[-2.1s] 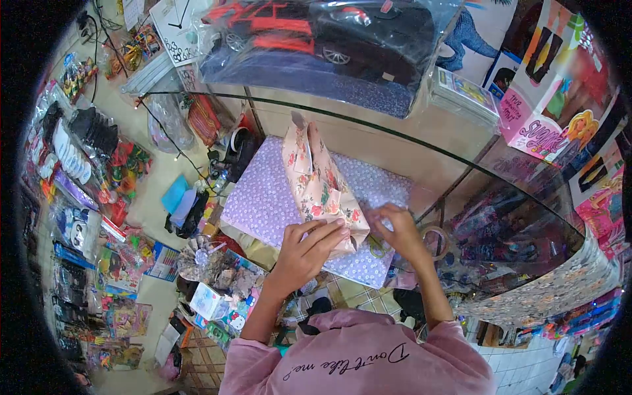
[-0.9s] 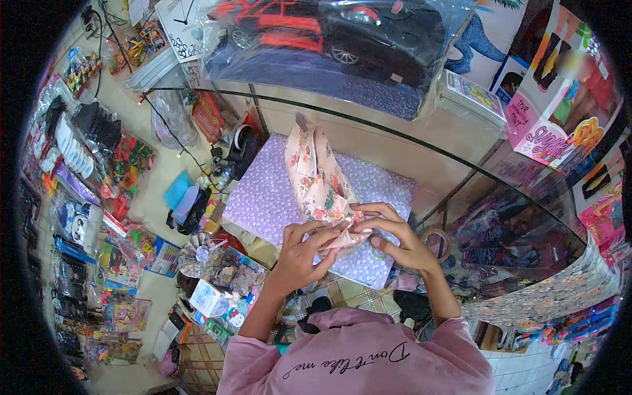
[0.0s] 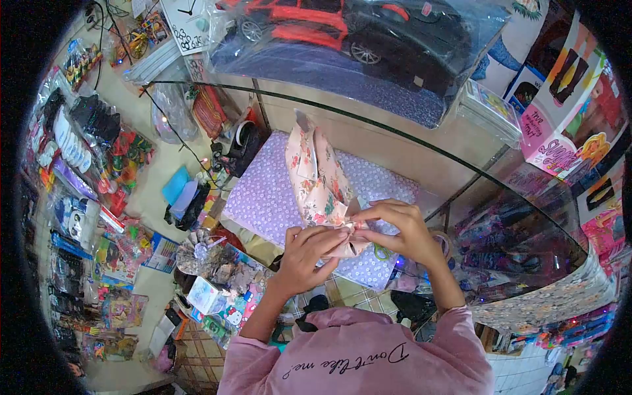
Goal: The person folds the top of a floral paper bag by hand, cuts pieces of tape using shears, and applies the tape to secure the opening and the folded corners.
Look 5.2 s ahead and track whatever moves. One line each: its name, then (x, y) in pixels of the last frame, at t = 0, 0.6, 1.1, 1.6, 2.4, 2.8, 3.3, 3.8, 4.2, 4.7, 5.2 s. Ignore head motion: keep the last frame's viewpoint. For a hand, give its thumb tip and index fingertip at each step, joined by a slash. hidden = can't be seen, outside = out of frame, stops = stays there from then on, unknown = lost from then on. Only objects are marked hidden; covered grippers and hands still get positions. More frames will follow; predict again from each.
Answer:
green-handled scissors: (381, 249) (377, 243) (398, 243) (398, 246) (375, 243) (368, 248) (406, 242) (378, 235) (379, 238) (380, 242) (381, 250)
left hand: (336, 256)/(341, 235) (336, 258)/(346, 235) (340, 259)/(343, 233) (345, 255)/(347, 240) (346, 252)/(352, 245) (348, 255)/(352, 245) (342, 254)/(340, 242) (342, 256)/(330, 239) (342, 256)/(331, 237) (340, 257)/(334, 232) (339, 253)/(333, 229)
right hand: (364, 235)/(359, 221) (378, 255)/(379, 235) (400, 258)/(401, 237) (412, 270)/(414, 244) (374, 242)/(371, 231) (384, 245)/(373, 229) (424, 262)/(424, 232) (382, 240)/(387, 238) (369, 245)/(357, 234) (356, 256)/(346, 236) (373, 257)/(352, 234)

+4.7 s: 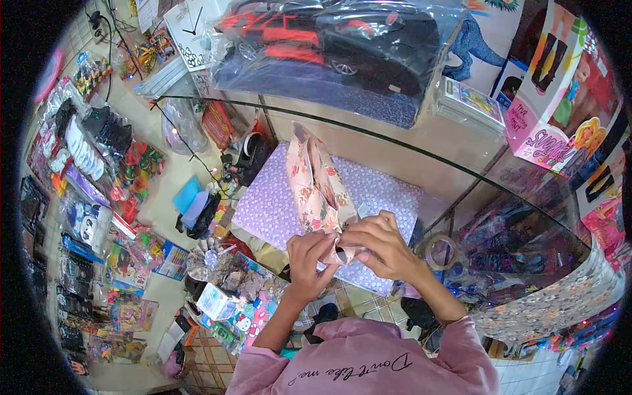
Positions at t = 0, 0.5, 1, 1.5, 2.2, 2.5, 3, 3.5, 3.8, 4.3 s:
left hand: (340, 260)/(332, 235) (340, 257)/(331, 233) (337, 258)/(336, 237) (341, 257)/(341, 235) (341, 253)/(336, 241) (339, 253)/(334, 244) (341, 249)/(333, 247) (340, 253)/(335, 247) (340, 253)/(337, 245) (343, 250)/(341, 237)
right hand: (354, 258)/(343, 239) (369, 259)/(350, 236) (360, 261)/(346, 244) (374, 252)/(359, 228) (358, 243)/(362, 234) (358, 241)/(360, 235) (359, 239)/(361, 226) (360, 248)/(352, 229) (360, 249)/(351, 232) (359, 248)/(351, 235)

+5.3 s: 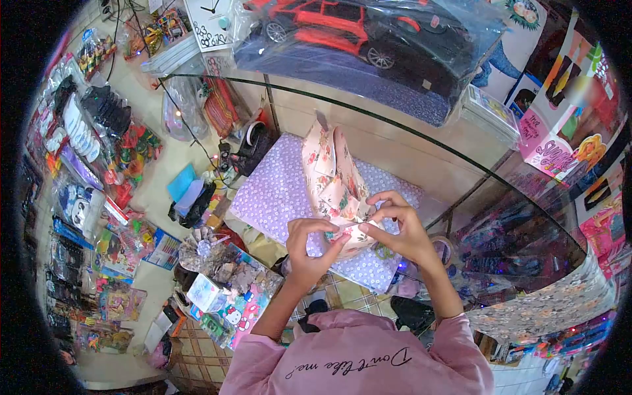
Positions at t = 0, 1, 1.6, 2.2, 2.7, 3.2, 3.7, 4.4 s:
left hand: (344, 237)/(332, 232) (345, 255)/(345, 231) (343, 252)/(337, 233) (341, 251)/(335, 233) (335, 245)/(335, 229) (343, 248)/(340, 229) (354, 248)/(352, 228) (348, 247)/(350, 234)
right hand: (363, 233)/(366, 225) (359, 219)/(369, 213) (378, 239)/(369, 226) (370, 236)/(368, 210) (363, 241)/(367, 207) (364, 241)/(368, 205) (376, 224)/(374, 209) (377, 231)/(377, 221)

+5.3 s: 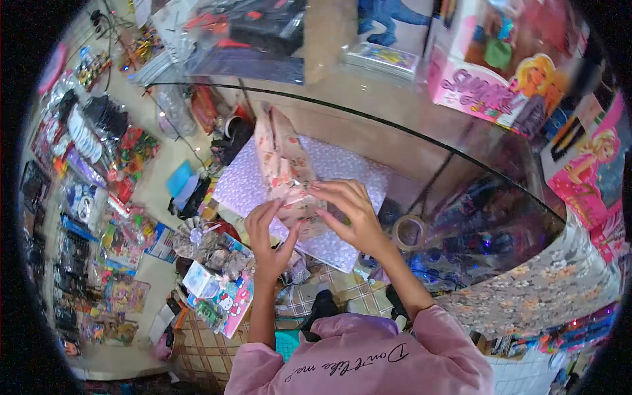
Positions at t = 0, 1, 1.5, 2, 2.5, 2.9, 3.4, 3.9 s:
pink floral paper bag: (287, 170) (285, 157) (286, 157) (284, 159) stops
left hand: (295, 223)/(280, 207) (295, 216)/(295, 202) (297, 215)/(293, 201) (295, 219)/(297, 210) (292, 220)/(306, 209) (294, 219)/(301, 210) (297, 219)/(306, 196) (299, 220)/(307, 198)
right hand: (319, 217)/(316, 193) (313, 209)/(315, 180) (312, 206)/(315, 187) (322, 214)/(316, 201) (320, 211)/(311, 203) (323, 217)/(311, 204) (319, 211)/(320, 207) (320, 214)/(322, 202)

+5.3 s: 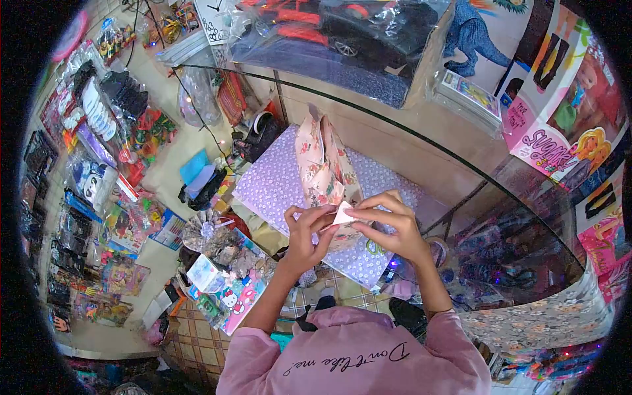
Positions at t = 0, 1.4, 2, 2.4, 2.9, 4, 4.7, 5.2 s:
left hand: (335, 228)/(325, 206) (327, 223)/(334, 214) (330, 227)/(331, 216) (325, 225)/(330, 214) (322, 226)/(332, 216) (334, 233)/(339, 220) (400, 305)/(406, 298) (401, 253)/(401, 234)
right hand: (359, 230)/(353, 214) (349, 212)/(357, 203) (362, 213)/(360, 204) (363, 216)/(357, 207) (363, 220)/(362, 208) (384, 219)/(372, 205) (422, 271)/(424, 259) (422, 264)/(425, 253)

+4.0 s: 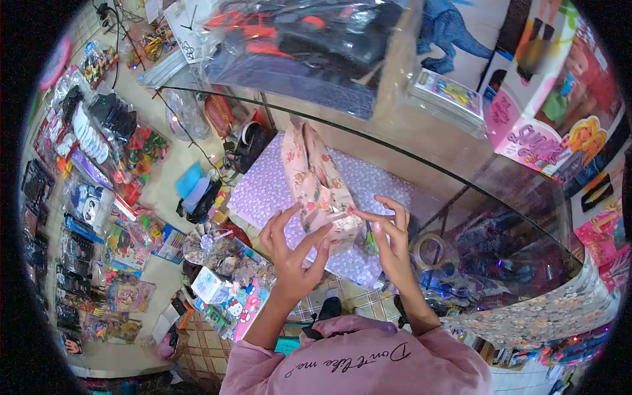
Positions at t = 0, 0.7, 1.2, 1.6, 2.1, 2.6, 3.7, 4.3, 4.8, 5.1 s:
strip of clear tape: hidden hidden hidden hidden (395, 279) (392, 280) (364, 284) (338, 256) (334, 225) (332, 220)
left hand: (323, 243)/(326, 229) (399, 305)/(404, 299) (396, 254)/(394, 235) (406, 266)/(407, 258) (396, 297)/(391, 288) (390, 291)/(390, 287) (347, 299)/(346, 292) (315, 273)/(317, 261) (327, 243)/(322, 224) (326, 230)/(320, 226)
right hand: (372, 225)/(359, 211) (420, 269)/(422, 257) (419, 262)/(420, 252) (415, 261)/(417, 249) (424, 266)/(423, 261) (426, 275)/(423, 269) (382, 291)/(375, 275) (364, 260)/(363, 253) (356, 241)/(354, 215) (346, 224)/(363, 180)

